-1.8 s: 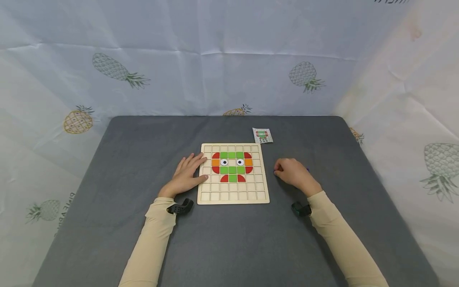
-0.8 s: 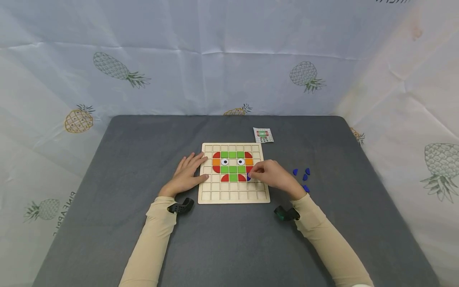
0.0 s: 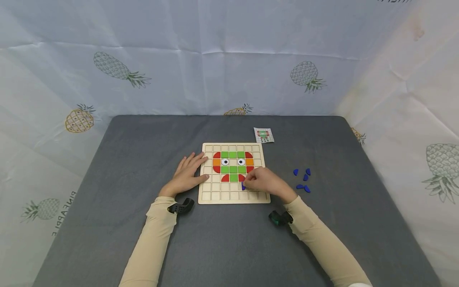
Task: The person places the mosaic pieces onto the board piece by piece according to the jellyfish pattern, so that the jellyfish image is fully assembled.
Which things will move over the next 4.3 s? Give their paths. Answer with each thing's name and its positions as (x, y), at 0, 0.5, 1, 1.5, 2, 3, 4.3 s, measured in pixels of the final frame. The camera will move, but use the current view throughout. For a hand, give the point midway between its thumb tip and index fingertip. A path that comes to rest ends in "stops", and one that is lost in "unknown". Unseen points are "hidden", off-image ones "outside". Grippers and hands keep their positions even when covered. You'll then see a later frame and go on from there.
blue semicircle mosaic piece: (307, 189) (307, 189) (307, 189) hidden hidden (307, 188) (298, 177)
right hand: (245, 187) (245, 188) (249, 181) (257, 175) (283, 172) (307, 191) (300, 180)

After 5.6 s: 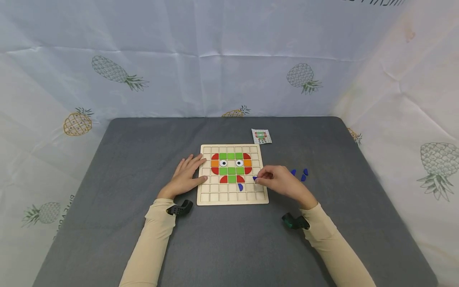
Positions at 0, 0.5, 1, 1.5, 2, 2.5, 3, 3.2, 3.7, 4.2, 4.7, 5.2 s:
blue semicircle mosaic piece: (255, 179) (245, 188) (244, 194) stops
right hand: (258, 183) (248, 190) (246, 196) (245, 197) (246, 198) (245, 196) (257, 178) (253, 184) (241, 191) (250, 182) (279, 165) (302, 162)

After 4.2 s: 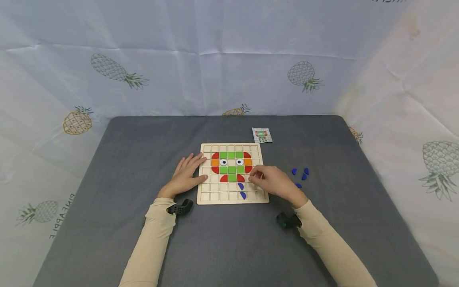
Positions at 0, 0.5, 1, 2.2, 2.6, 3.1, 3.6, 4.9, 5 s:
blue semicircle mosaic piece: (306, 171) (306, 171) (306, 171) hidden hidden (296, 164) (273, 162) (232, 182) (232, 183)
right hand: (251, 181) (279, 165) (303, 161) (307, 168) (308, 168) (298, 162) (275, 159) (232, 183) (232, 184)

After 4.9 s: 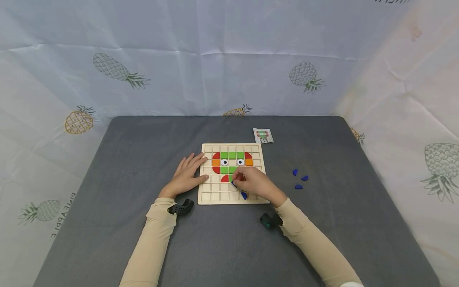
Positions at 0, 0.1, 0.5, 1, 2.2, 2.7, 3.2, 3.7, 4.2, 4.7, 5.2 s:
right hand: (233, 184) (233, 184) (232, 185) (232, 184) (251, 174) (281, 166) (296, 173) (302, 180) (299, 189) (299, 190) (299, 182)

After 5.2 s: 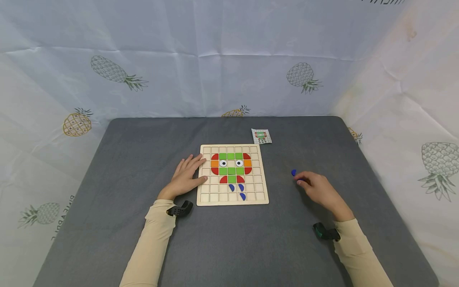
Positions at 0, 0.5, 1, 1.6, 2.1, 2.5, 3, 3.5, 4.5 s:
blue semicircle mosaic piece: (298, 181) (293, 171) (282, 163) (266, 163) (252, 165) (241, 175) (235, 188) (235, 192) (233, 199)
right hand: (298, 182) (293, 172) (285, 164) (268, 163) (254, 167) (241, 177) (235, 188) (234, 193) (232, 198)

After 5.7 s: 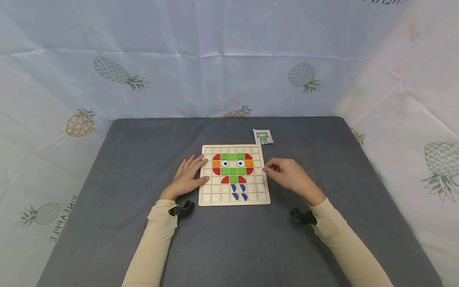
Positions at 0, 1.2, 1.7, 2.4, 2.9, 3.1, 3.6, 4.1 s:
blue semicircle mosaic piece: (305, 179) (305, 179) (305, 178) (301, 169) (285, 161) (278, 163) (265, 162) (248, 166)
right hand: (265, 172) (307, 172) (306, 180) (302, 165) (285, 157) (278, 160) (265, 162) (249, 169)

